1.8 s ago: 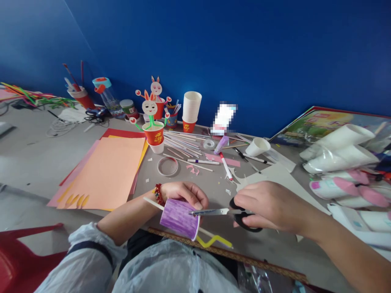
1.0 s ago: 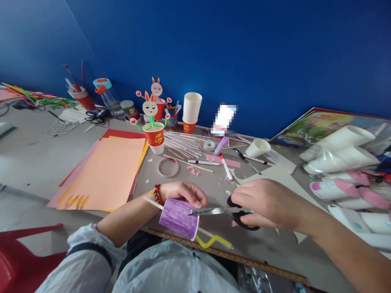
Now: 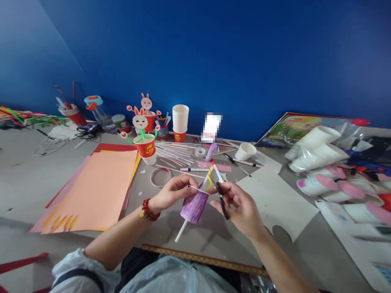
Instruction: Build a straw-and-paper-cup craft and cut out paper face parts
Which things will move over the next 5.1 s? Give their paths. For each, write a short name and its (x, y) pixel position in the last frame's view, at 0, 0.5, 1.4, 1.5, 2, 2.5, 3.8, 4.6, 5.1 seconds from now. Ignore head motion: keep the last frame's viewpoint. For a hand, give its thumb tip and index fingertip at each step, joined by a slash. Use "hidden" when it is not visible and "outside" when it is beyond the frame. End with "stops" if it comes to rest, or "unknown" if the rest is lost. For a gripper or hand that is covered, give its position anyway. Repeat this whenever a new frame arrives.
purple paper cup with straws: (194, 205) (200, 187) (200, 186) (200, 186) (201, 184) (200, 180) (195, 174) (198, 174) (201, 178)
black-handled scissors: (221, 197) (220, 196) (224, 200) (224, 201) (223, 208) (219, 210) (217, 212) (214, 211) (216, 208)
left hand: (197, 189)/(196, 191) (192, 178)/(191, 179) (192, 181)/(191, 183) stops
right hand: (211, 200)/(214, 190) (223, 201)/(227, 201) (234, 203)/(239, 209) (233, 204)/(238, 209) (223, 212)/(238, 219) (214, 215)/(231, 220) (210, 221)/(232, 227) (211, 218)/(227, 224) (215, 213)/(227, 217)

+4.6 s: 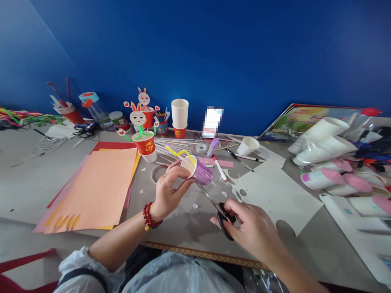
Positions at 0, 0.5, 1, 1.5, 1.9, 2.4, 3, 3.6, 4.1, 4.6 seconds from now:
purple paper cup with straws: (200, 172) (203, 175) (205, 180) (205, 182) (205, 180) (204, 178) (195, 168) (200, 178) (200, 188) (197, 189)
black-handled scissors: (217, 208) (219, 206) (222, 205) (225, 204) (223, 208) (224, 210) (222, 212) (237, 195) (215, 196) (219, 196)
right hand: (214, 216)/(231, 221) (218, 211)/(230, 214) (221, 211)/(236, 213) (226, 209)/(240, 214) (220, 215)/(240, 220) (220, 217)/(241, 222) (220, 219)/(236, 226) (234, 202)/(245, 206) (221, 196)/(223, 197) (205, 185)/(201, 187)

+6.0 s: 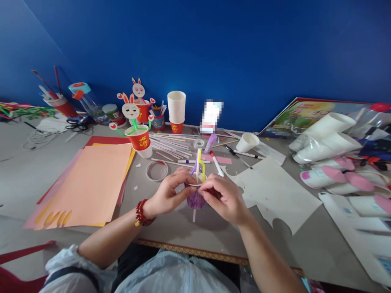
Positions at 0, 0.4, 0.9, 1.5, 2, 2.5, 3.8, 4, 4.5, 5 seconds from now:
purple paper cup with straws: (195, 195) (196, 196) (193, 199) (201, 182) (201, 183) (201, 183) (196, 177) (195, 175) (189, 170) (193, 174)
left hand: (195, 188)/(195, 189) (191, 185)/(191, 188) (194, 193)/(190, 193) (201, 198)/(195, 162) (195, 190)/(195, 170) (195, 192)/(197, 174) (197, 183)/(192, 165) (196, 182)/(189, 165) (192, 177)/(184, 162) (198, 186)/(188, 165)
right hand: (203, 190)/(202, 194) (209, 190)/(210, 194) (208, 174)/(206, 169) (216, 175)/(213, 173) (221, 184)/(218, 176) (221, 186)/(224, 182) (196, 188)/(204, 187) (200, 185)/(202, 192) (202, 198)/(207, 204) (205, 176)/(204, 180)

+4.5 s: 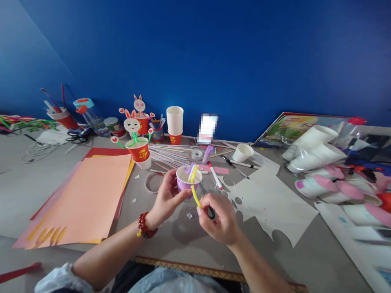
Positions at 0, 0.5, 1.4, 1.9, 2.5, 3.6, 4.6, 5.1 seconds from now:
purple paper cup with straws: (188, 181) (192, 186) (185, 192) (190, 203) (195, 204) (190, 195) (195, 200) (193, 202)
left hand: (191, 189)/(183, 173) (196, 197)/(187, 176) (177, 180)/(196, 189) (186, 198)/(199, 194) (196, 214)/(200, 193) (175, 177)/(186, 170) (192, 199)/(195, 179) (187, 196)/(193, 178)
right hand: (200, 209)/(205, 217) (203, 188)/(202, 192) (202, 174)/(197, 172) (201, 174)/(202, 180) (204, 177)/(203, 181) (193, 192)/(194, 181) (199, 182)/(199, 183) (198, 184)/(197, 182)

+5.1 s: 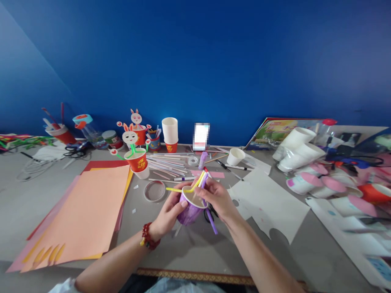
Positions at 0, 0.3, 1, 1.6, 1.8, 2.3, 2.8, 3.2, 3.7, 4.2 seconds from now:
purple paper cup with straws: (191, 206) (191, 207) (179, 198) (184, 205) (184, 206) (182, 199) stops
left hand: (185, 201)/(190, 183) (186, 200)/(192, 185) (172, 192)/(177, 175) (175, 198)/(185, 186) (175, 198)/(185, 186) (175, 192)/(179, 175) (174, 191)/(180, 176) (173, 194)/(180, 176) (174, 191)/(179, 175) (177, 191)/(183, 178)
right hand: (194, 189)/(194, 187) (196, 187)/(193, 188) (198, 203)/(194, 191) (199, 205)/(203, 203) (199, 205)/(204, 203) (200, 191)/(203, 191) (199, 193)/(201, 191) (202, 196)/(202, 192) (201, 193)/(194, 188) (200, 198)/(193, 194)

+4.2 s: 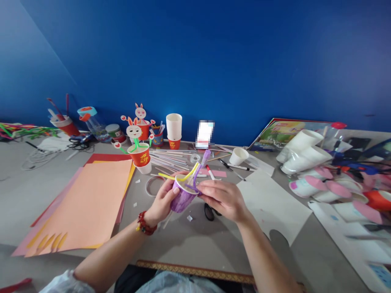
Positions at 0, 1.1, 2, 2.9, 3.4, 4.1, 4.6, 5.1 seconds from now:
purple paper cup with straws: (184, 195) (186, 198) (185, 196) (195, 196) (200, 203) (203, 201) (205, 201) (207, 201)
left hand: (179, 187)/(185, 175) (182, 192)/(189, 176) (178, 193)/(184, 174) (178, 190)/(185, 177) (180, 191)/(184, 192) (189, 194)/(191, 192) (188, 194)/(200, 187) (189, 197)/(199, 193)
right hand: (202, 195)/(195, 191) (205, 200)/(199, 201) (202, 201)/(201, 183) (202, 194)/(197, 173) (204, 203)/(198, 175) (205, 204)/(202, 176) (210, 202)/(208, 177) (208, 205)/(205, 173)

